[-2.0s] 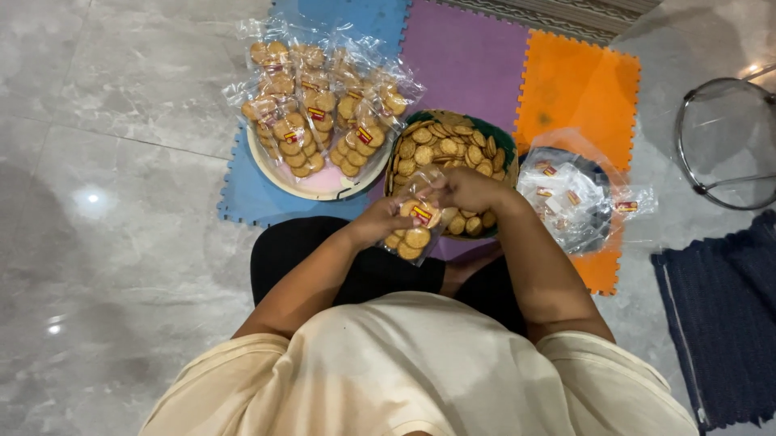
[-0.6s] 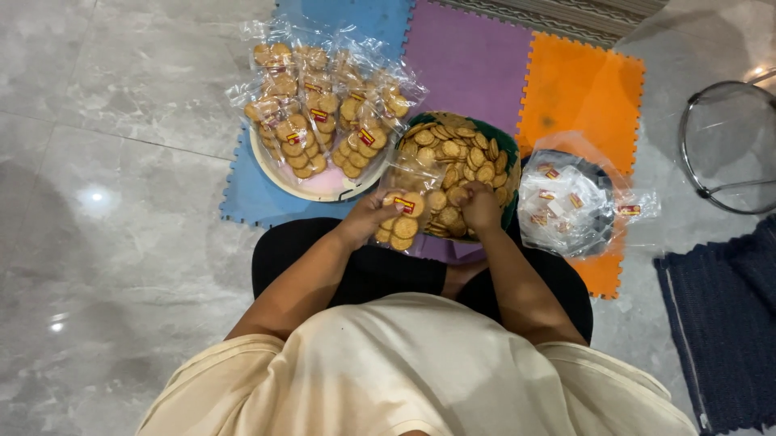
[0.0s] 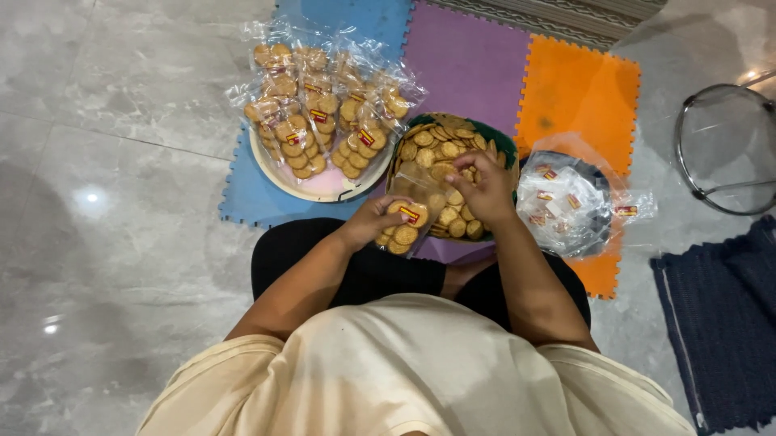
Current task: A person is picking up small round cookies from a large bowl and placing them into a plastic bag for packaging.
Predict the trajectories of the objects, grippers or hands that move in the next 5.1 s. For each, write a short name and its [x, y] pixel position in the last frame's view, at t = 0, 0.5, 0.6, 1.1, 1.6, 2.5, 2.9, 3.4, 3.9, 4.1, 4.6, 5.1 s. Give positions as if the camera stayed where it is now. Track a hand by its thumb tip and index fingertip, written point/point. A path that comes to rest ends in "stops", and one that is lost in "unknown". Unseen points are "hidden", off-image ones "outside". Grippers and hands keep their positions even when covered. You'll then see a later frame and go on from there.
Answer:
clear plastic cookie bag with red-yellow label: [406, 217] [412, 222] [412, 222] [414, 230] [418, 222] [396, 210] [400, 214] [404, 218] [406, 216] [406, 219] stops
small round cookie: [439, 173] [424, 199] [421, 204] [422, 206] [420, 201] [389, 186] [395, 194] [403, 201] [404, 199] [405, 201] [409, 207] [413, 204]
small round cookie: hidden hidden hidden hidden hidden hidden hidden [431, 175] [421, 197] [421, 199] [431, 188] hidden
left hand: [408, 219]/[411, 200] [410, 226]/[414, 209] [411, 227]/[414, 213] [417, 233]/[420, 217] [422, 227]/[426, 207] [400, 217]/[396, 196] [405, 223]/[402, 198] [408, 231]/[407, 203] [409, 227]/[409, 198] [410, 231]/[410, 202] stops
right hand: [448, 178]/[457, 165] [432, 200]/[429, 199] [425, 216]/[431, 200] [432, 205]/[431, 197] [434, 198]/[437, 193] [449, 179]/[444, 173] [457, 198]/[454, 189] [443, 173]/[440, 162] [434, 187]/[428, 181] [439, 183]/[425, 182] [440, 186]/[445, 183] [427, 187]/[434, 188]

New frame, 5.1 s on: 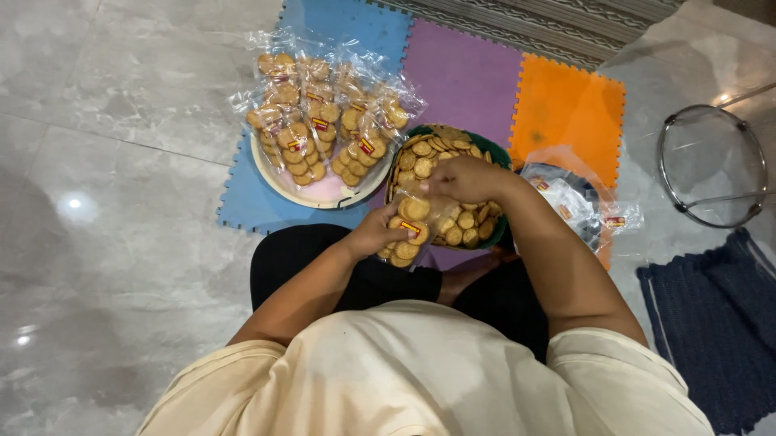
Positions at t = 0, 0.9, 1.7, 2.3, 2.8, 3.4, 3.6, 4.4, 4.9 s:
clear plastic cookie bag with red-yellow label: [410, 226] [414, 228] [411, 229] [406, 233] [409, 235] stops
left hand: [414, 238]/[414, 209] [419, 233]/[417, 211] [418, 231]/[415, 209] [414, 228]/[413, 204] [400, 203]/[409, 203] [396, 203]/[399, 206] [396, 205]/[399, 208] [402, 199]/[404, 208] [411, 204]/[408, 211]
right hand: [427, 191]/[434, 193] [434, 209]/[439, 211] [421, 208]/[423, 205] [425, 221]/[426, 211] [427, 207]/[427, 202] [433, 207]/[432, 207] [434, 210]/[435, 211] [421, 211]/[424, 213] [415, 207]/[421, 208]

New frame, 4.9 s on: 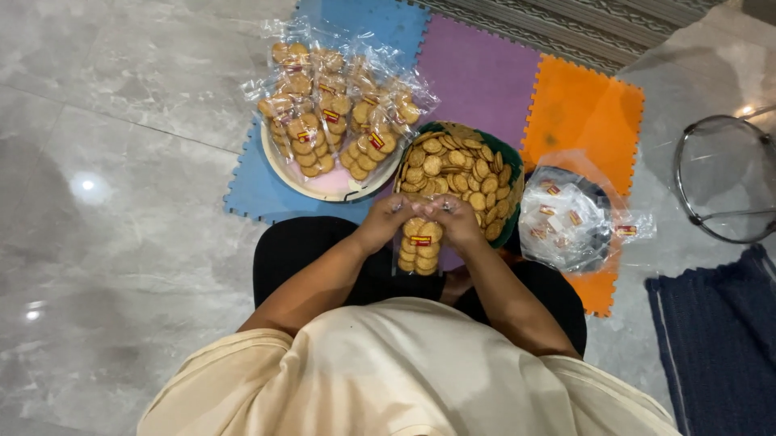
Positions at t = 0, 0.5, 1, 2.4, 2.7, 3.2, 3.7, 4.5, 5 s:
clear plastic cookie bag with red-yellow label: [420, 240] [422, 232] [427, 228] [420, 199] [334, 143] [308, 157] [327, 153] [355, 148] [355, 148]
clear plastic cookie bag with red-yellow label: hidden hidden hidden hidden hidden hidden hidden [511, 167] [473, 253]
left hand: [422, 204]/[419, 212] [406, 190]/[400, 203] [409, 196]/[398, 204] [404, 220]/[404, 192] [331, 175]/[323, 148] [297, 189]/[289, 180] [326, 192]/[309, 166] [425, 196]/[439, 200] [423, 174]/[463, 204]
right hand: [425, 207]/[431, 209] [444, 194]/[443, 200] [445, 195]/[445, 200] [462, 184]/[455, 185] [483, 195]/[483, 187] [637, 213]/[645, 207] [515, 219]/[542, 199] [534, 204]/[539, 199] [505, 230]/[509, 228]

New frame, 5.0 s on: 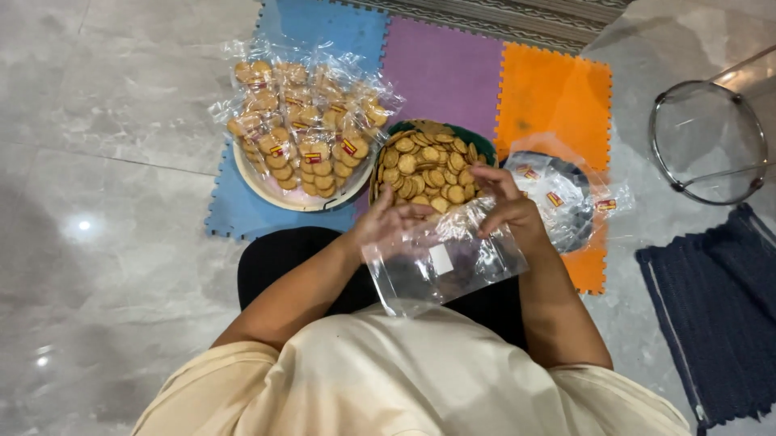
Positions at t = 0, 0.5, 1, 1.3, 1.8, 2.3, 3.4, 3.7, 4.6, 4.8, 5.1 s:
clear plastic cookie bag with red-yellow label: [444, 257] [416, 204] [416, 227] [419, 234] [406, 239] [404, 241] [405, 242] [398, 239] [423, 218] [423, 221] [412, 219]
left hand: [387, 183]/[433, 207] [370, 184]/[387, 165] [400, 172]/[453, 207] [404, 194]/[436, 195] [406, 221]/[427, 212] [397, 228]/[441, 213] [407, 231]/[444, 209] [402, 229]/[445, 207] [387, 242]/[414, 213] [385, 244]/[405, 211] [386, 199]/[420, 202]
right hand: [470, 232]/[474, 229] [470, 210]/[468, 197] [458, 212]/[457, 174] [443, 215]/[451, 177] [439, 216]/[443, 191] [445, 210]/[447, 196] [438, 211]/[446, 211] [430, 230]/[435, 221] [457, 209]/[457, 204] [455, 220]/[448, 215] [433, 215]/[439, 211]

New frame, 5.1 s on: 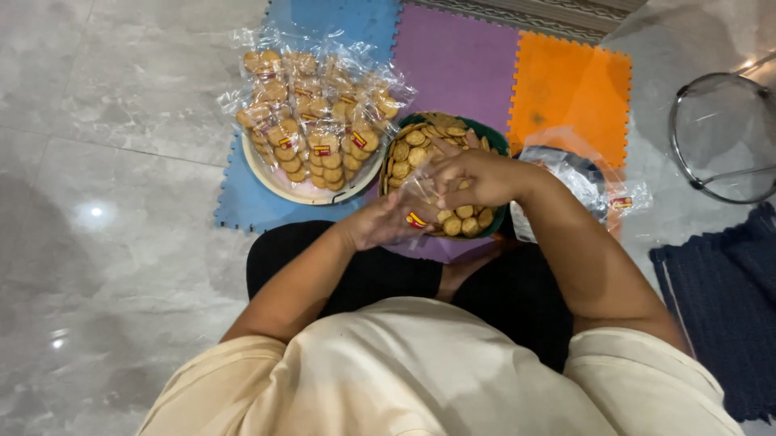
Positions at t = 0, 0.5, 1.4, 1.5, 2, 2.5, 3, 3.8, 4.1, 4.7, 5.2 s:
clear plastic cookie bag with red-yellow label: [420, 210] [396, 202] [397, 190] [396, 191] [393, 187] [398, 192] [402, 200] [408, 176] [401, 177] stops
small round cookie: hidden hidden hidden hidden hidden [462, 141] [435, 162] [396, 195] [386, 186] [375, 176] [375, 176]
left hand: [393, 189]/[427, 192] [352, 189]/[402, 189] [361, 178]/[400, 183] [360, 177]/[398, 181] [358, 175]/[394, 180] [365, 180]/[402, 187] [373, 184]/[407, 193] [347, 172]/[395, 169] [393, 210]/[390, 199] [379, 190]/[374, 187] [380, 190]/[376, 187]
right hand: [441, 206]/[447, 201] [411, 187]/[410, 178] [460, 184]/[460, 181] [462, 182]/[466, 171] [451, 187]/[459, 168] [466, 154]/[467, 133] [439, 166]/[449, 150] [443, 176]/[446, 173] [436, 189]/[436, 184] [464, 158]/[459, 147] [432, 208]/[440, 209]

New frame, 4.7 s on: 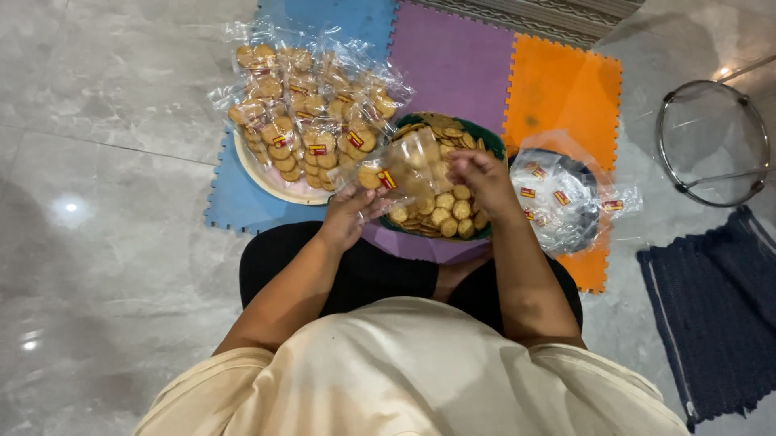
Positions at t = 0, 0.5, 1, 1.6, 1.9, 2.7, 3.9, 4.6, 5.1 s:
clear plastic cookie bag with red-yellow label: [390, 177] [391, 177] [394, 177] [403, 188] [410, 189] [406, 194] [400, 214] [396, 215] [403, 201]
small round cookie: [370, 177] [370, 177] [372, 178] [381, 183] [389, 183] [386, 185] [376, 200] [370, 200] [365, 197]
small round cookie: hidden hidden hidden [440, 188] [416, 189] [404, 204] [377, 223] [372, 223] [368, 219]
left hand: [374, 191]/[369, 188] [375, 192]/[370, 188] [375, 193]/[372, 186] [380, 197]/[379, 190] [383, 197]/[383, 192] [381, 196]/[381, 196] [384, 210]/[383, 203] [386, 200]/[385, 197] [379, 200]/[384, 183]
right hand: [459, 160]/[454, 150] [426, 209]/[433, 210] [452, 181]/[456, 169] [449, 178]/[444, 172] [434, 199]/[446, 176] [420, 212]/[418, 190] [423, 237]/[407, 206] [422, 243]/[400, 217] [439, 209]/[437, 208]

